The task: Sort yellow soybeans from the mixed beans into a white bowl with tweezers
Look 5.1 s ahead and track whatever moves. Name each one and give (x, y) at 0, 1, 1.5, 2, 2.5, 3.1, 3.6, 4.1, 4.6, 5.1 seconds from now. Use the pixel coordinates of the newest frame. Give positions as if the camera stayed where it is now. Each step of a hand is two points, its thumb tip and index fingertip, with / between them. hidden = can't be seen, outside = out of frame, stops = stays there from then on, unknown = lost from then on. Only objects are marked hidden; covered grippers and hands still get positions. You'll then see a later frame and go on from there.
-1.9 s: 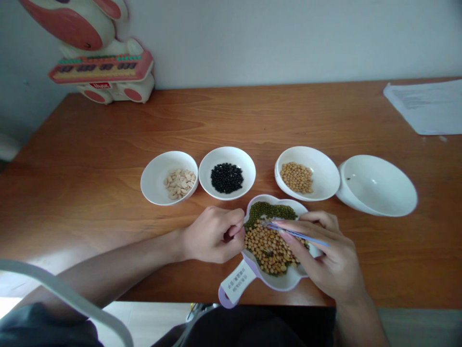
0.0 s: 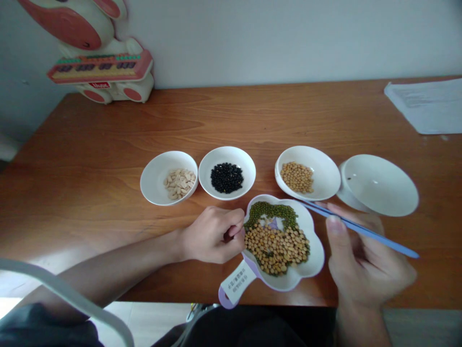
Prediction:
blue chopsticks: (357, 227) (291, 232) (291, 234) (309, 235) (365, 240) (297, 250) (294, 246) (294, 246) (293, 246) (302, 249)
right hand: (321, 221)/(328, 206) (281, 230)/(270, 223) (280, 231)/(270, 223) (292, 230)/(287, 221) (326, 228)/(332, 214) (283, 245)/(278, 236) (281, 243)/(275, 232) (281, 242)/(276, 231) (280, 243)/(275, 232) (285, 245)/(281, 232)

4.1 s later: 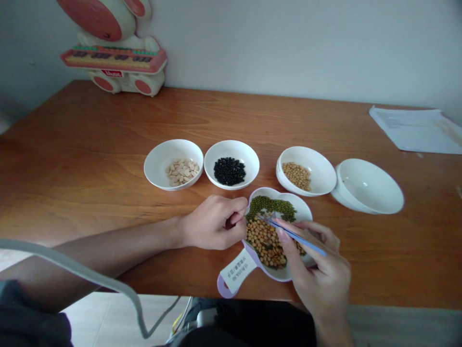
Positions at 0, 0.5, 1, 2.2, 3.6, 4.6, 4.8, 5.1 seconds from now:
blue chopsticks: (295, 236) (293, 236) (302, 238) (364, 231) (304, 234) (306, 234) (306, 234) (339, 231)
right hand: (281, 234)/(277, 221) (280, 235)/(277, 222) (285, 236)/(283, 222) (328, 219)/(337, 206) (289, 231)/(284, 220) (290, 232)/(287, 221) (289, 231)/(286, 220) (314, 225)/(318, 213)

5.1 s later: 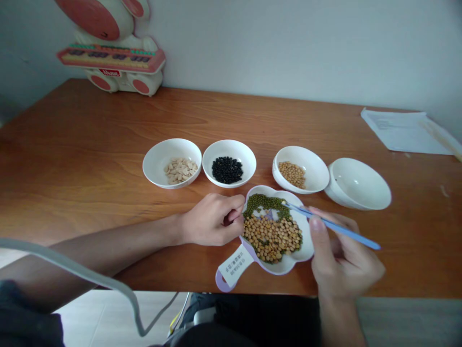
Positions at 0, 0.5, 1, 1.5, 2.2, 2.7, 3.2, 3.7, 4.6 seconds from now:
blue chopsticks: (331, 226) (326, 221) (303, 225) (303, 226) (302, 224) (300, 224) (297, 223) (304, 224) (318, 234)
right hand: (308, 221)/(311, 209) (307, 217)/(308, 206) (289, 225)/(284, 215) (288, 224)/(283, 215) (289, 224)/(282, 214) (287, 223)/(282, 214) (285, 223)/(279, 212) (289, 222)/(284, 213) (296, 228)/(294, 218)

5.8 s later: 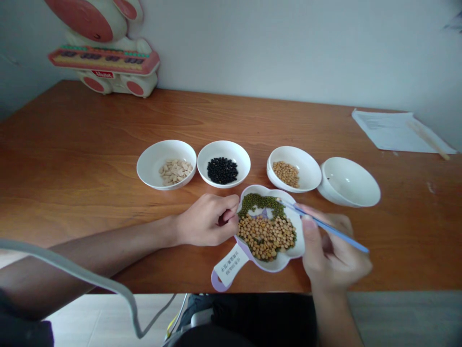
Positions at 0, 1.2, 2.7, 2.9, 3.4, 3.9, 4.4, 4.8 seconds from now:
blue chopsticks: (325, 226) (291, 228) (342, 212) (318, 226) (295, 226) (293, 225) (292, 226) (304, 225)
right hand: (301, 218)/(300, 206) (279, 226)/(273, 218) (322, 206)/(325, 194) (298, 222)/(298, 212) (284, 227)/(281, 217) (283, 225)/(279, 216) (283, 226)/(281, 217) (289, 224)/(287, 214)

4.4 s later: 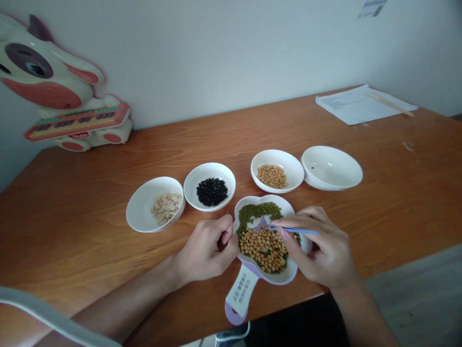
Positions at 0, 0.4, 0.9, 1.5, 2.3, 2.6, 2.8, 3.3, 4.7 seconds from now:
blue chopsticks: (290, 229) (300, 226) (335, 208) (282, 234) (282, 234) (281, 235) (282, 235) (329, 211) (289, 232)
right hand: (283, 231)/(276, 225) (287, 228)/(281, 220) (312, 209)/(315, 193) (274, 233)/(267, 228) (278, 234)/(268, 227) (277, 234)/(267, 228) (278, 233)/(268, 227) (310, 212)/(313, 196) (283, 232)/(274, 225)

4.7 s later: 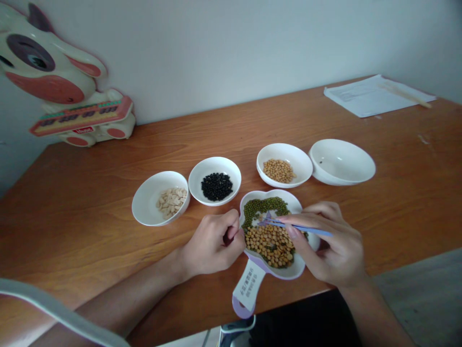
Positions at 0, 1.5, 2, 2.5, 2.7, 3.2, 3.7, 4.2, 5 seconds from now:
blue chopsticks: (297, 227) (303, 219) (295, 225) (300, 226) (299, 227) (293, 227) (293, 227) (343, 202) (360, 224)
right hand: (290, 228)/(281, 220) (295, 220)/(289, 210) (288, 225)/(278, 216) (291, 225)/(282, 217) (291, 227)/(282, 219) (288, 227)/(278, 219) (287, 227)/(278, 219) (323, 205)/(329, 186) (335, 224)/(334, 210)

